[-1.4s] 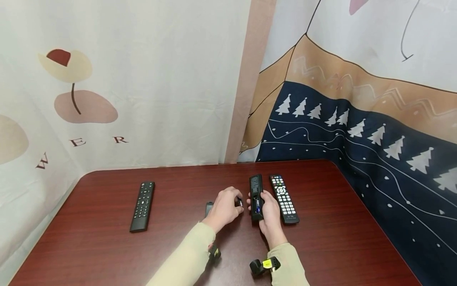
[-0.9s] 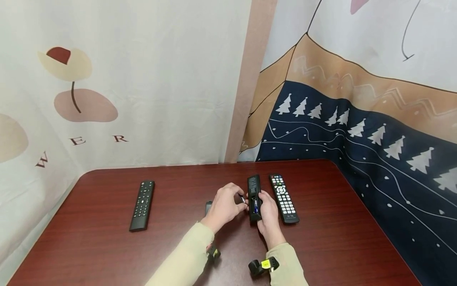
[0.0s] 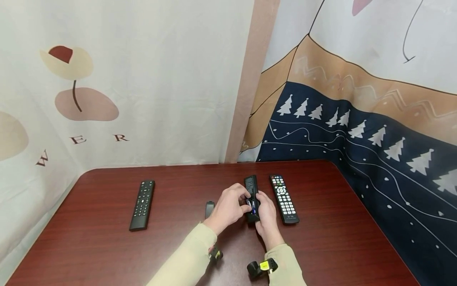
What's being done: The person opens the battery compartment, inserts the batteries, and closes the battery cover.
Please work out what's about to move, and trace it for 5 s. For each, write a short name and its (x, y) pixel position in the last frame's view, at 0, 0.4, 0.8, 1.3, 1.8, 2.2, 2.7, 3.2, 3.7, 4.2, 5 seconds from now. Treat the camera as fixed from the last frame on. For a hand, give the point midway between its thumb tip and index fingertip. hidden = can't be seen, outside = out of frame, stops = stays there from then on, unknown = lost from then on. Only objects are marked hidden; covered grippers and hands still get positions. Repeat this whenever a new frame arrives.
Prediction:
left hand: (245, 203) (247, 204) (249, 206) (250, 208) (251, 208) (252, 209) (251, 209) (246, 208) (238, 205) (229, 205) (215, 209)

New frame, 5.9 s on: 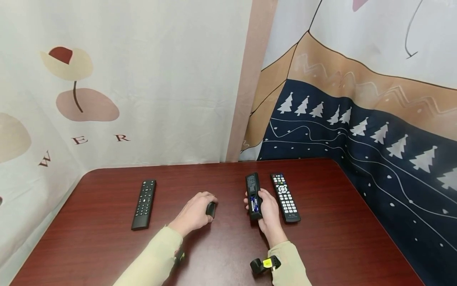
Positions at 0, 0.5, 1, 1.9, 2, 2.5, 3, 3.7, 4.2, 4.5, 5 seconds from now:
black remote control with dark buttons: (254, 196) (252, 197) (251, 198) (246, 199) stops
small blue battery: (253, 204) (251, 205) (250, 206) (245, 208) (244, 208) (243, 209) hidden hidden hidden hidden hidden
black battery cover: (211, 209) (212, 208) (215, 206) (228, 203) (228, 203) (233, 202) (237, 202) (240, 204) (242, 206) (242, 206) (245, 208)
left hand: (208, 211) (210, 209) (214, 205) (224, 202) (225, 202) (230, 202) (233, 202) (236, 204) (236, 205) stops
right hand: (251, 190) (249, 191) (247, 191) (241, 193) stops

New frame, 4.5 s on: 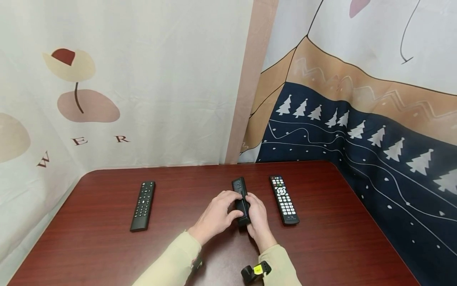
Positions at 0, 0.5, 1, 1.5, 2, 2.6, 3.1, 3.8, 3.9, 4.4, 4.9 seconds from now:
black remote control with dark buttons: (241, 202) (243, 201) (245, 200) (246, 200) (248, 199) (258, 196) (271, 195) (290, 194) (291, 193) (296, 195) (300, 197)
black battery cover: (241, 207) (244, 209) (246, 208) (247, 208) (250, 208) (259, 206) (272, 205) hidden hidden hidden hidden
left hand: (236, 206) (238, 207) (240, 207) (241, 207) (239, 209) (224, 206) (207, 201) (189, 196) (187, 195) (177, 192) (171, 190)
right hand: (238, 194) (240, 194) (241, 193) (243, 192) (244, 192) (253, 190) (267, 187) (285, 188) (286, 187) (292, 190) (294, 193)

